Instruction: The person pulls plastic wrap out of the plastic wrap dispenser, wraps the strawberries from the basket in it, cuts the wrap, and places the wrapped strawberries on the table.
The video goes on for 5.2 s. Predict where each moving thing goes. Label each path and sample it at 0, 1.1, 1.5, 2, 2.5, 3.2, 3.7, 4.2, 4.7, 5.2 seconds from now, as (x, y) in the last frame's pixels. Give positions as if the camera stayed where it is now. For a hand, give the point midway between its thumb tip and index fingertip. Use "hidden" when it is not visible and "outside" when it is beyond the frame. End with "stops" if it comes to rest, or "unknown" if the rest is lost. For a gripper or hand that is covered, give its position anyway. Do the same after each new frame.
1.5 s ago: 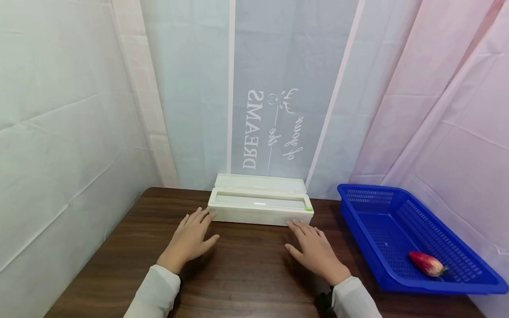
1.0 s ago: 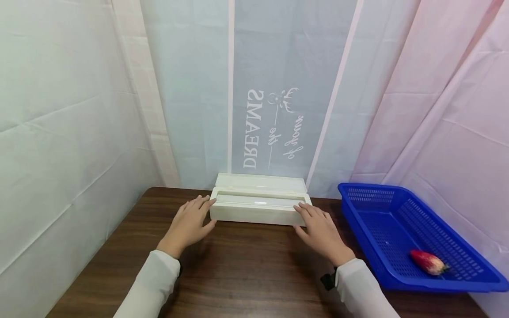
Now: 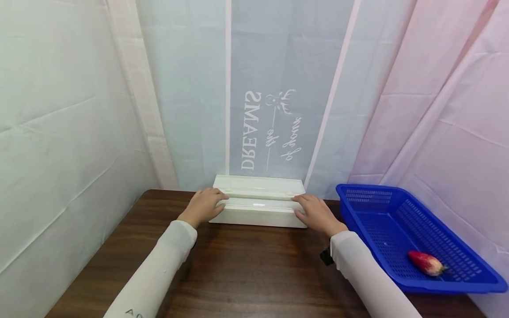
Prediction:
left hand: (230, 204) (228, 204) (229, 203) (229, 202) (230, 204) (231, 199) (230, 196) (230, 193) stops
right hand: (297, 207) (294, 208) (295, 209) (297, 208) (296, 208) (294, 197) (293, 200) (295, 198) (296, 196) (297, 195)

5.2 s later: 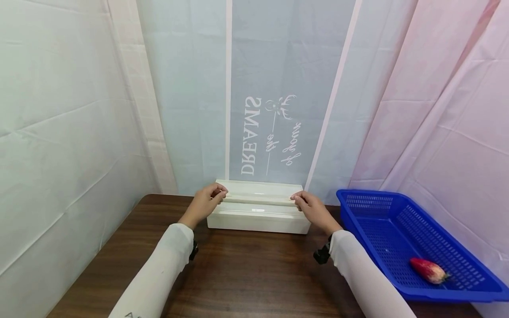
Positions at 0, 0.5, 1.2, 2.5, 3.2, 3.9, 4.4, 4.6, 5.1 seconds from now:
clear plastic wrap: (258, 203) (259, 202) (260, 199) (259, 196) (260, 193) (260, 192) stops
left hand: (229, 194) (229, 192) (228, 187) (228, 180) (227, 176) (227, 174) (227, 171) (226, 170) (227, 165)
right hand: (298, 199) (299, 197) (301, 193) (304, 187) (305, 184) (306, 182) (307, 180) (308, 178) (309, 175)

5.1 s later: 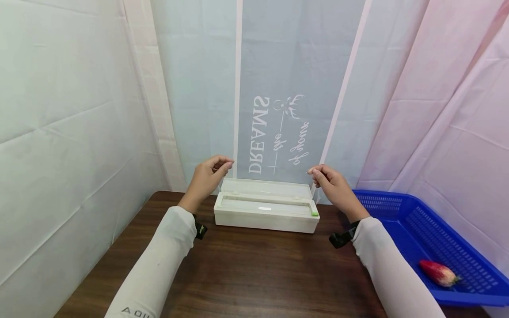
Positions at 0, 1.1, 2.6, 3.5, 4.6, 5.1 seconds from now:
clear plastic wrap: (268, 186) (268, 182) (271, 175) (271, 172) (271, 168) (272, 167)
left hand: (235, 163) (235, 155) (235, 142) (234, 135) (233, 127) (233, 125)
right hand: (317, 173) (319, 165) (326, 151) (329, 143) (332, 136) (333, 134)

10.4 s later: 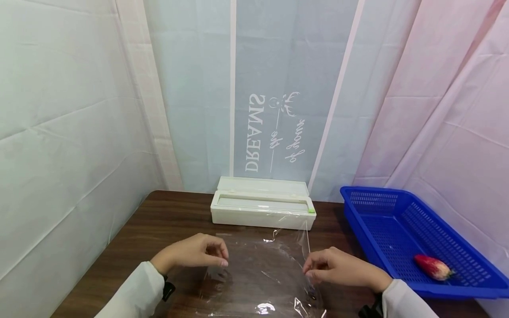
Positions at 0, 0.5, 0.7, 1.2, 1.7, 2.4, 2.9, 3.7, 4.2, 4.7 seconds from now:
left hand: (228, 265) (223, 233) (220, 228) (229, 233) (231, 236) (229, 231) (230, 227) (233, 225) (239, 230) (245, 239)
right hand: (312, 279) (314, 249) (316, 240) (305, 235) (302, 238) (303, 239) (307, 236) (321, 220) (342, 214) (368, 213)

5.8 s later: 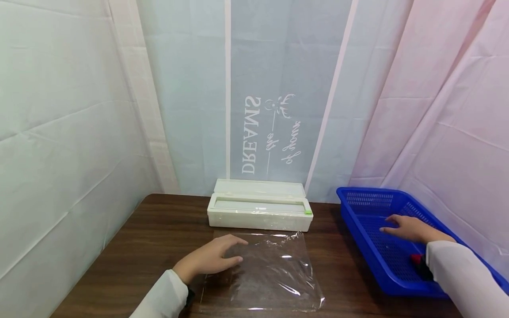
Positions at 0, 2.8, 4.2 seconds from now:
red and white strawberry: (418, 261) hidden (379, 208)
left hand: (248, 254) (250, 256) (233, 242)

